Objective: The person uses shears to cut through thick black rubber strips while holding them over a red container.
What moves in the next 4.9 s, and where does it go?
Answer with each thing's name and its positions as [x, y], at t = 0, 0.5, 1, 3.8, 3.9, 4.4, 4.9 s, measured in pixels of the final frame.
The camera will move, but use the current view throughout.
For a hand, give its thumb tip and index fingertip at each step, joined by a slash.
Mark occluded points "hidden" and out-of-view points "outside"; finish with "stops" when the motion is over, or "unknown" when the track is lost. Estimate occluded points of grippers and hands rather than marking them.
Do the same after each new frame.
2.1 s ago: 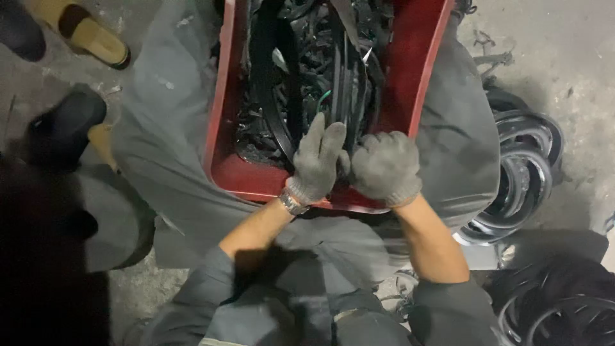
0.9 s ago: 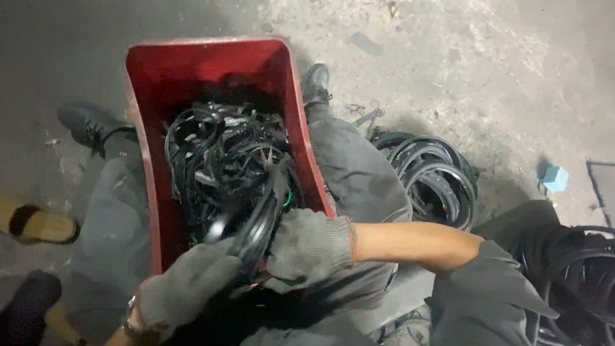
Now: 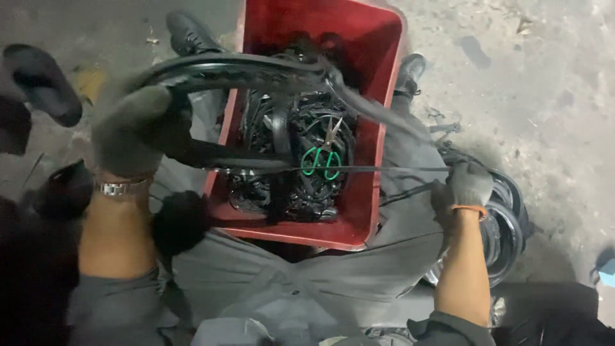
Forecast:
black rubber ring: [235, 111] [271, 191] [299, 166] [312, 100] [309, 107] [306, 111] [300, 125]
left hand: [155, 91]/[183, 96] [239, 221]/[244, 199] [263, 183]/[263, 149] [298, 74]/[286, 57] [292, 86]/[280, 66] [264, 110]/[265, 100] [281, 161]/[265, 142]
right hand: [445, 168]/[451, 171] [373, 176]/[386, 132] [351, 170]/[369, 141] [307, 141]/[300, 127] [299, 128]/[295, 114] [293, 122]/[282, 122] [291, 136]/[288, 131]

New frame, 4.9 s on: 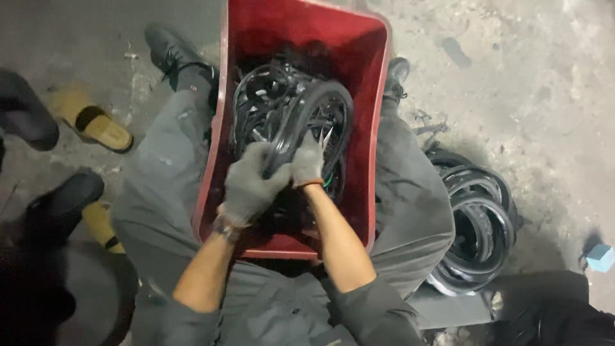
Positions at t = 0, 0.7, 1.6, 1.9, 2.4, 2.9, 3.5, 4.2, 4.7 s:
black rubber ring: [306, 130] [233, 144] [299, 136] [285, 127] [195, 172] [208, 161] [238, 144] [256, 165] [231, 166]
left hand: [288, 165]/[274, 146] [210, 186]/[200, 164] [287, 198]/[270, 162] [287, 168]/[276, 143] [151, 190]/[158, 181] [178, 180]/[190, 172] [228, 197]/[229, 178] [226, 197]/[225, 191] [217, 202]/[218, 202]
right hand: [294, 139]/[291, 134] [325, 155]/[323, 148] [346, 94]/[319, 88] [295, 148]/[287, 150] [428, 83]/[416, 96] [296, 147]/[310, 133] [269, 94]/[277, 87] [356, 95]/[364, 109] [326, 138]/[333, 134]

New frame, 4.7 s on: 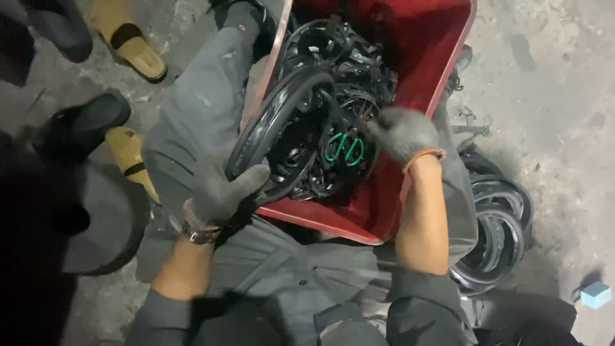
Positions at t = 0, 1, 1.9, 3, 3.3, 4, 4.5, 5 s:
black rubber ring: [283, 133] [234, 136] [251, 122] [407, 150] [415, 148] [376, 115] [383, 119] [363, 127]
green-handled shears: [347, 142] [347, 142] [330, 148] [306, 322] [307, 316] [468, 202] [420, 188] [379, 209]
left hand: [264, 168]/[262, 168] [193, 191]/[198, 178] [250, 183]/[246, 160] [391, 116]/[423, 98] [430, 107]/[423, 104] [373, 124]/[335, 75] [380, 133]/[401, 126] [373, 128]/[376, 135]
right hand: [374, 119]/[381, 116] [385, 67]/[393, 75] [339, 117]/[354, 119] [330, 300]/[314, 298] [323, 319]/[315, 306] [405, 199]/[415, 189] [372, 199]/[380, 190] [349, 216]/[356, 203]

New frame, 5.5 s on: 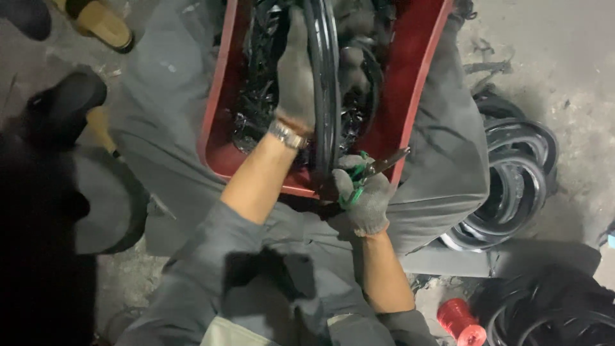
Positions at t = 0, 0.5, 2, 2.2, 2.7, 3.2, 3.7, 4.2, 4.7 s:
black rubber ring: [325, 86] [350, 74] [332, 128] [329, 127] [334, 131] [331, 107] hidden hidden hidden
green-handled shears: [370, 171] [388, 163] [368, 206] [365, 204] [362, 197] [351, 181] [322, 173] [322, 172] hidden
left hand: [289, 16]/[342, 11] [326, 8]/[377, 31] [311, 63]/[347, 84] [308, 66]/[346, 87] [315, 74]/[352, 97] [341, 74]/[368, 100] [352, 127]/[366, 153] [394, 222]/[389, 246] [412, 329]/[391, 345]
right hand: [338, 173]/[345, 165] [348, 162]/[357, 155] [352, 213]/[372, 210] [352, 214]/[372, 204] [352, 209]/[370, 194] [346, 219]/[345, 206] [313, 198]/[320, 188] [308, 203]/[321, 184] [334, 217]/[345, 199]

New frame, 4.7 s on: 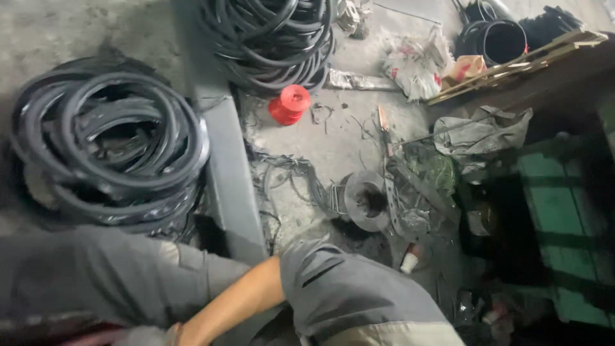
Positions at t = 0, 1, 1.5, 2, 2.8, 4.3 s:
left hand: [275, 230]/[297, 238] [34, 290]/[88, 260] outside outside outside outside

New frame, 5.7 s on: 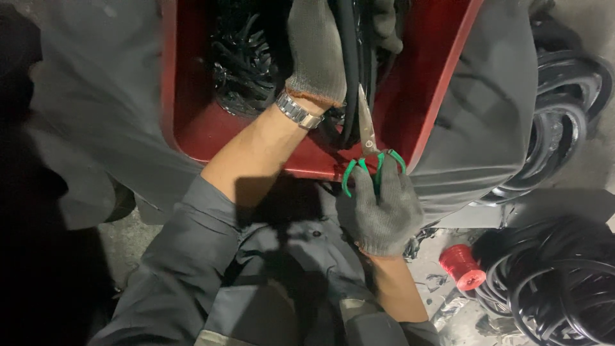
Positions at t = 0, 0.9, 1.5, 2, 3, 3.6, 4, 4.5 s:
black rubber ring: [354, 67] [352, 68] [356, 67] [358, 65] [371, 57] [357, 69] stops
green-handled shears: [370, 147] [371, 137] [375, 130] [378, 122] [397, 89] [399, 125] [381, 143] [378, 137]
left hand: outside/[361, 0] outside/[355, 3] outside/[364, 11] outside/[369, 14] outside/[418, 7] outside outside outside/[384, 7]
right hand: [357, 166]/[384, 151] [359, 157]/[385, 143] [361, 152]/[393, 136] [365, 148]/[395, 131] [384, 118]/[413, 100] [396, 154]/[398, 140] [371, 167]/[399, 149] [367, 159]/[397, 143]

